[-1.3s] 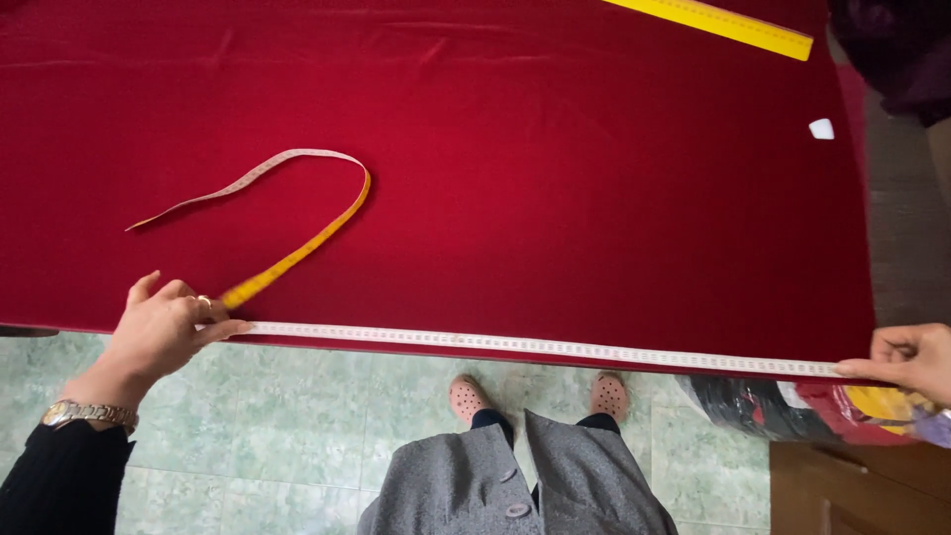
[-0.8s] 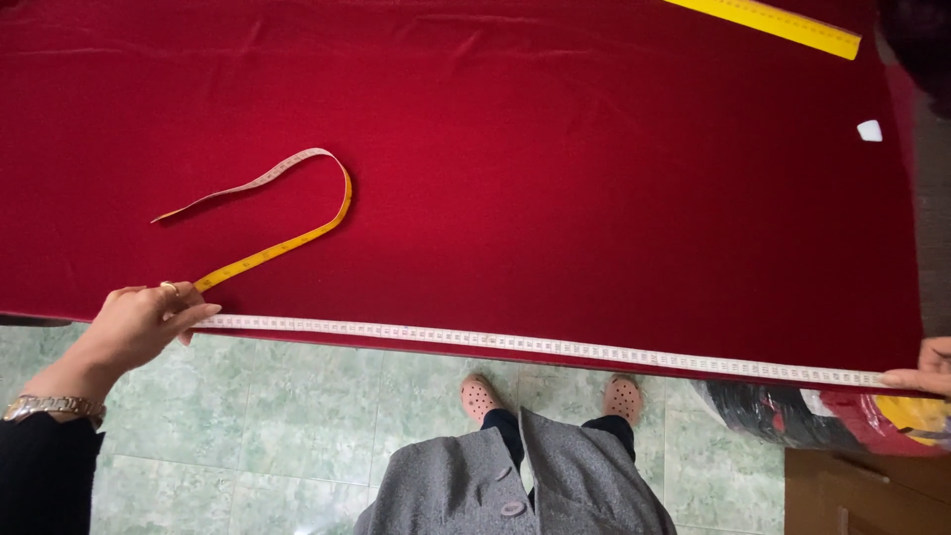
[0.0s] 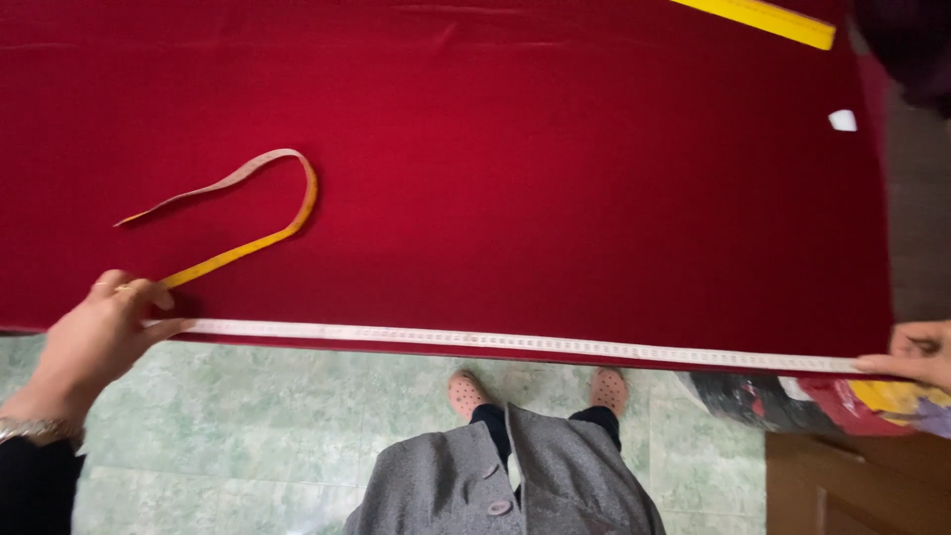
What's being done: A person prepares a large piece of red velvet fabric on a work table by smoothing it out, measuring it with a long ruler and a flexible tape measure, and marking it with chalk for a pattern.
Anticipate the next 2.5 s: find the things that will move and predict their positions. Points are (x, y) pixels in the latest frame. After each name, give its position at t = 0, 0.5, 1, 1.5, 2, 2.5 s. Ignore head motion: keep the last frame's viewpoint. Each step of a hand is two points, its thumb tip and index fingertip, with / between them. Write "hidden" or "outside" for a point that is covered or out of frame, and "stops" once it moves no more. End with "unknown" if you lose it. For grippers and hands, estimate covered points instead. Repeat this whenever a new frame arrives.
white and yellow flexible tape measure: (423, 336) (446, 345) (612, 354) (643, 353) (654, 356) (706, 360)
left hand: (189, 328)/(162, 310) (558, 355)/(586, 349) (803, 410)/(829, 379) (809, 404)/(838, 376) (807, 405)/(834, 374) (801, 404)/(836, 375)
right hand: (854, 364)/(905, 373) (840, 368)/(907, 378) (838, 371)/(907, 381) (843, 367)/(903, 381) (929, 380)/(941, 385) outside

